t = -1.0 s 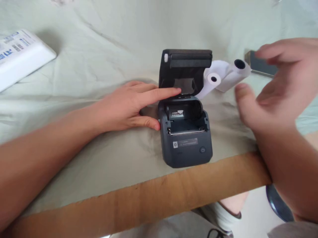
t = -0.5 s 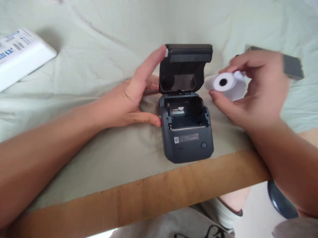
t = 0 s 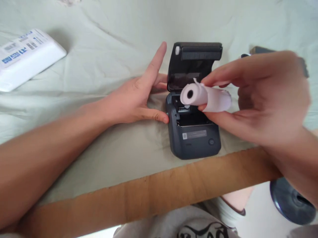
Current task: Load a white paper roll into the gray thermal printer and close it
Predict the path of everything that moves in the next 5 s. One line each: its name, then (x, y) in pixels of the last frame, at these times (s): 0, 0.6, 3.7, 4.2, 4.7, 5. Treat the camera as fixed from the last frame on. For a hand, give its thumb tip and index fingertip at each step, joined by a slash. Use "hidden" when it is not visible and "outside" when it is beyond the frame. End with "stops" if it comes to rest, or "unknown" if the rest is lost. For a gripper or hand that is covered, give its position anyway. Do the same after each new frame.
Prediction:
white paper roll with narrow core: (205, 98) (200, 136) hidden (238, 92) (229, 92) (229, 92)
left hand: (183, 116)/(172, 41) (178, 119)/(185, 88) (177, 120)/(196, 58) (170, 114)/(191, 63) (171, 119)/(190, 63) (173, 118)/(191, 65)
right hand: (204, 103)/(201, 93) (204, 158)/(216, 150) unknown

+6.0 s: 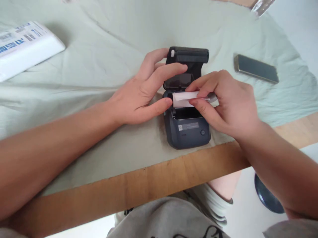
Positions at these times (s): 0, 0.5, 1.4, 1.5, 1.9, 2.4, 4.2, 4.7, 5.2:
white paper roll with wide core: (186, 99) (189, 114) (193, 130) (193, 130) (193, 130) (193, 130) (190, 111) (212, 97) (234, 84)
left hand: (164, 108)/(181, 68) (169, 94)/(179, 50) unknown
right hand: (189, 98)/(195, 99) (198, 121)/(203, 125) (190, 110)/(226, 100) (188, 109)/(220, 101) (198, 108)/(226, 120) (204, 113)/(213, 126) (187, 85)/(199, 80) unknown

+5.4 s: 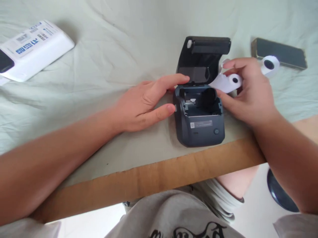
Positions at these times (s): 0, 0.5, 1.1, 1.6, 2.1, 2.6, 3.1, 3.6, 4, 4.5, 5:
white paper roll with narrow core: (227, 83) (228, 89) (230, 89) (231, 88) (232, 84) (232, 79) (226, 90) (228, 93) (225, 89) stops
left hand: (174, 111)/(190, 82) (168, 109)/(187, 83) (168, 114)/(189, 85) (172, 119)/(183, 85) (180, 108)/(183, 70) (170, 114)/(183, 78) (156, 127)/(184, 85) (158, 118)/(175, 106) (158, 123)/(172, 105) (159, 124)/(181, 85) (154, 126)/(180, 87)
right hand: (207, 98)/(216, 69) (210, 100)/(216, 75) (209, 97)/(217, 81) (207, 98)/(218, 77) unknown

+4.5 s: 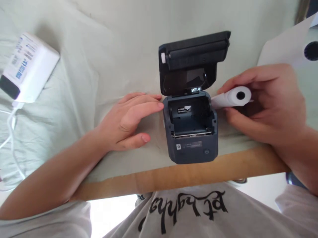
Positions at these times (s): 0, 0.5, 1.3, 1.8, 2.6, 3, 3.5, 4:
white paper roll with narrow core: (232, 99) (232, 97) (233, 100) (235, 100) (201, 111) (192, 118) (191, 127) (192, 130)
left hand: (145, 147)/(167, 105) (142, 148)/(165, 107) (146, 144)/(169, 104) (148, 150)/(171, 112) (151, 142)/(174, 105) (148, 151)/(171, 111) (152, 181)/(182, 141) (161, 177)/(184, 146)
right hand: (219, 109)/(220, 90) (223, 106)/(216, 93) (222, 110)/(219, 85) (201, 102)/(224, 74) (194, 114)/(198, 116) (201, 124)/(203, 128) (202, 160)/(197, 153) unknown

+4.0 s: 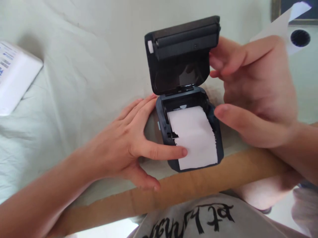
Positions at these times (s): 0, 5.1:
white paper roll with narrow core: (191, 131) (200, 134)
left hand: (162, 191)/(185, 150) (162, 150)/(175, 116)

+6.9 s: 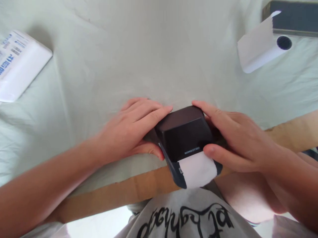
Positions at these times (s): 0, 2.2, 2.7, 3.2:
gray thermal printer: (188, 145) (184, 139) stops
white paper roll with narrow core: (198, 169) (187, 144) (213, 112) (243, 73)
left hand: (166, 160)/(177, 111) (169, 145)/(168, 88) (168, 146)/(169, 97) (164, 144)/(167, 104)
right hand: (198, 146)/(182, 110) (198, 140)/(196, 141) unknown

